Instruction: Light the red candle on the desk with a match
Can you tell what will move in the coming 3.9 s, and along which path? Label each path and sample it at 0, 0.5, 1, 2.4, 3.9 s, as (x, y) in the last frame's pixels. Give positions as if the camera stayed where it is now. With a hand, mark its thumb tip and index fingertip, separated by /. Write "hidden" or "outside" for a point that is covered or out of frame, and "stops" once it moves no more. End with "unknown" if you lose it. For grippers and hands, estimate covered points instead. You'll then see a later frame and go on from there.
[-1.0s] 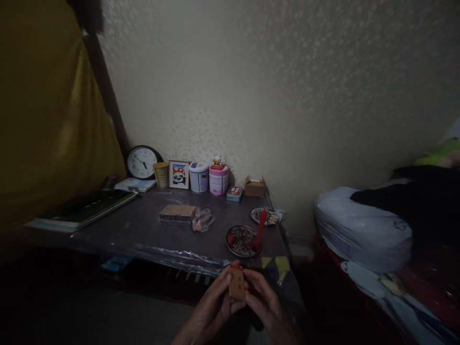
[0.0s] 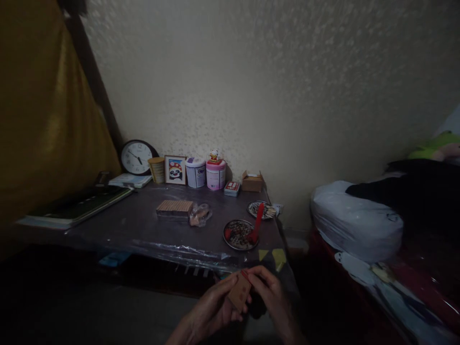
small brown matchbox: (239, 291) (240, 292) (235, 293) (233, 296) (232, 281)
left hand: (236, 276)/(249, 276) (236, 276)/(248, 275) (235, 277)/(246, 278) (234, 278)/(239, 271) (231, 266)/(231, 261)
right hand: (249, 273)/(247, 279) (250, 272)/(249, 279) (247, 280)/(240, 282) (253, 278)/(246, 283) (245, 283)/(245, 287)

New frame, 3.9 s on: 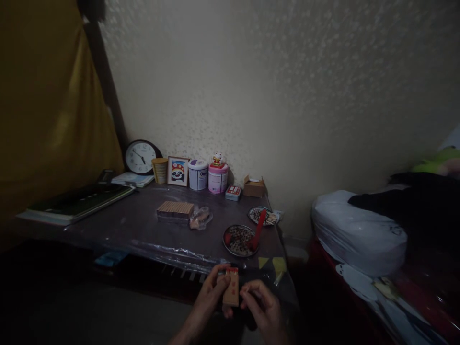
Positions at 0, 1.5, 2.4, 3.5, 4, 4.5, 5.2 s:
small brown matchbox: (231, 288) (231, 289) (240, 283) stops
left hand: (231, 273)/(230, 267) (231, 273)/(230, 278) (238, 283)/(239, 270) (242, 299)/(242, 274) stops
right hand: (244, 291)/(244, 295) (240, 300)/(241, 305) (249, 291)/(251, 297) stops

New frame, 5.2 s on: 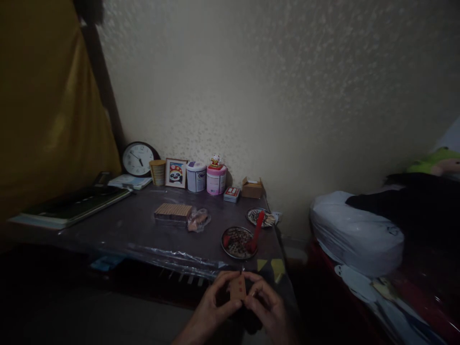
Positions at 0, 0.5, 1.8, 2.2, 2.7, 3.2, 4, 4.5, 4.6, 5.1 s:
small brown matchbox: (238, 288) (239, 287) (237, 288) (236, 286) (237, 286) (238, 285) (239, 279) (241, 283) (240, 284) (242, 289)
wooden match: (249, 294) (250, 293) (262, 283) (261, 280) (256, 280) (253, 280) (251, 276) (251, 280) (252, 282) (261, 285)
left hand: (241, 302)/(242, 275) (240, 301)/(241, 275) (238, 297)/(239, 282) (236, 296)/(239, 280) (238, 296)/(240, 278) (236, 292)/(238, 278) (238, 283)/(240, 275) (240, 287)/(242, 281) (240, 289)/(242, 283) (240, 292)/(242, 287)
right hand: (248, 296)/(251, 302) (249, 295)/(251, 301) (258, 282)/(261, 290) (258, 281)/(258, 274) (262, 277)/(258, 278) (259, 278)/(255, 280) (257, 278)/(252, 277) (260, 289)/(254, 284) (260, 293)/(253, 287) (271, 298)/(263, 292)

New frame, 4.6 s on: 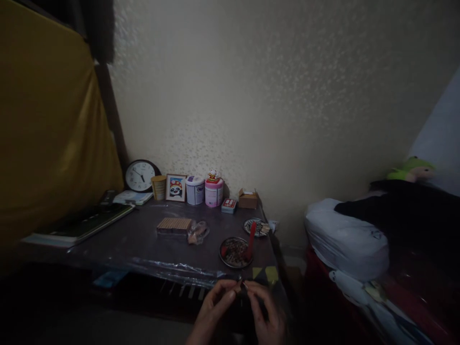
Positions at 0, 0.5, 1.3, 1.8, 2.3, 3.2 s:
small brown matchbox: (234, 288) (236, 293) (240, 294) (240, 295) (232, 292) (213, 287)
wooden match: (244, 287) (251, 288) (258, 285) (249, 293) (260, 279) (266, 268)
left hand: (234, 293)/(236, 288) (234, 296)/(236, 291) (238, 297)/(239, 294) (238, 298)/(239, 294) (230, 295)/(232, 294) (213, 285)/(215, 285)
right hand: (251, 296)/(245, 290) (259, 299)/(252, 293) (265, 292)/(261, 290) (261, 301)/(255, 297) (267, 285)/(264, 284) (275, 271)/(272, 273)

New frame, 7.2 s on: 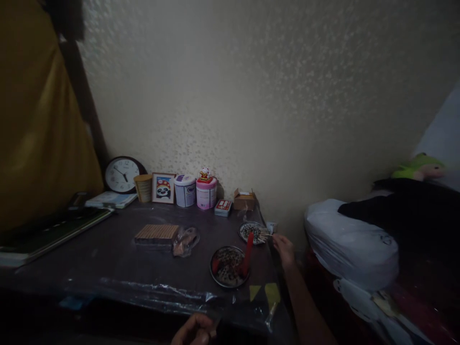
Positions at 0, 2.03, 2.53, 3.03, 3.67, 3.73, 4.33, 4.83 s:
small brown matchbox: hidden hidden (215, 337) outside (215, 344) (215, 343) (221, 335) outside

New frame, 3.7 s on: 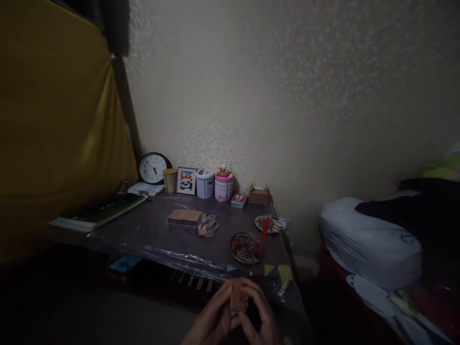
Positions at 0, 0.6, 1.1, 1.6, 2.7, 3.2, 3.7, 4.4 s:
small brown matchbox: (238, 296) (242, 293) (245, 307) (245, 310) (239, 316) (239, 324) stops
left hand: (231, 287)/(240, 284) (236, 284)/(243, 276) (240, 294)/(249, 289) (240, 296)/(252, 291) (239, 299)/(249, 300) (244, 307)/(249, 300) stops
right hand: (242, 310)/(239, 291) (245, 299)/(245, 277) (255, 289)/(251, 291) (253, 291)/(250, 295) (251, 303)/(244, 306) (249, 308)/(246, 317) (248, 311)/(246, 321) (255, 314)/(253, 320)

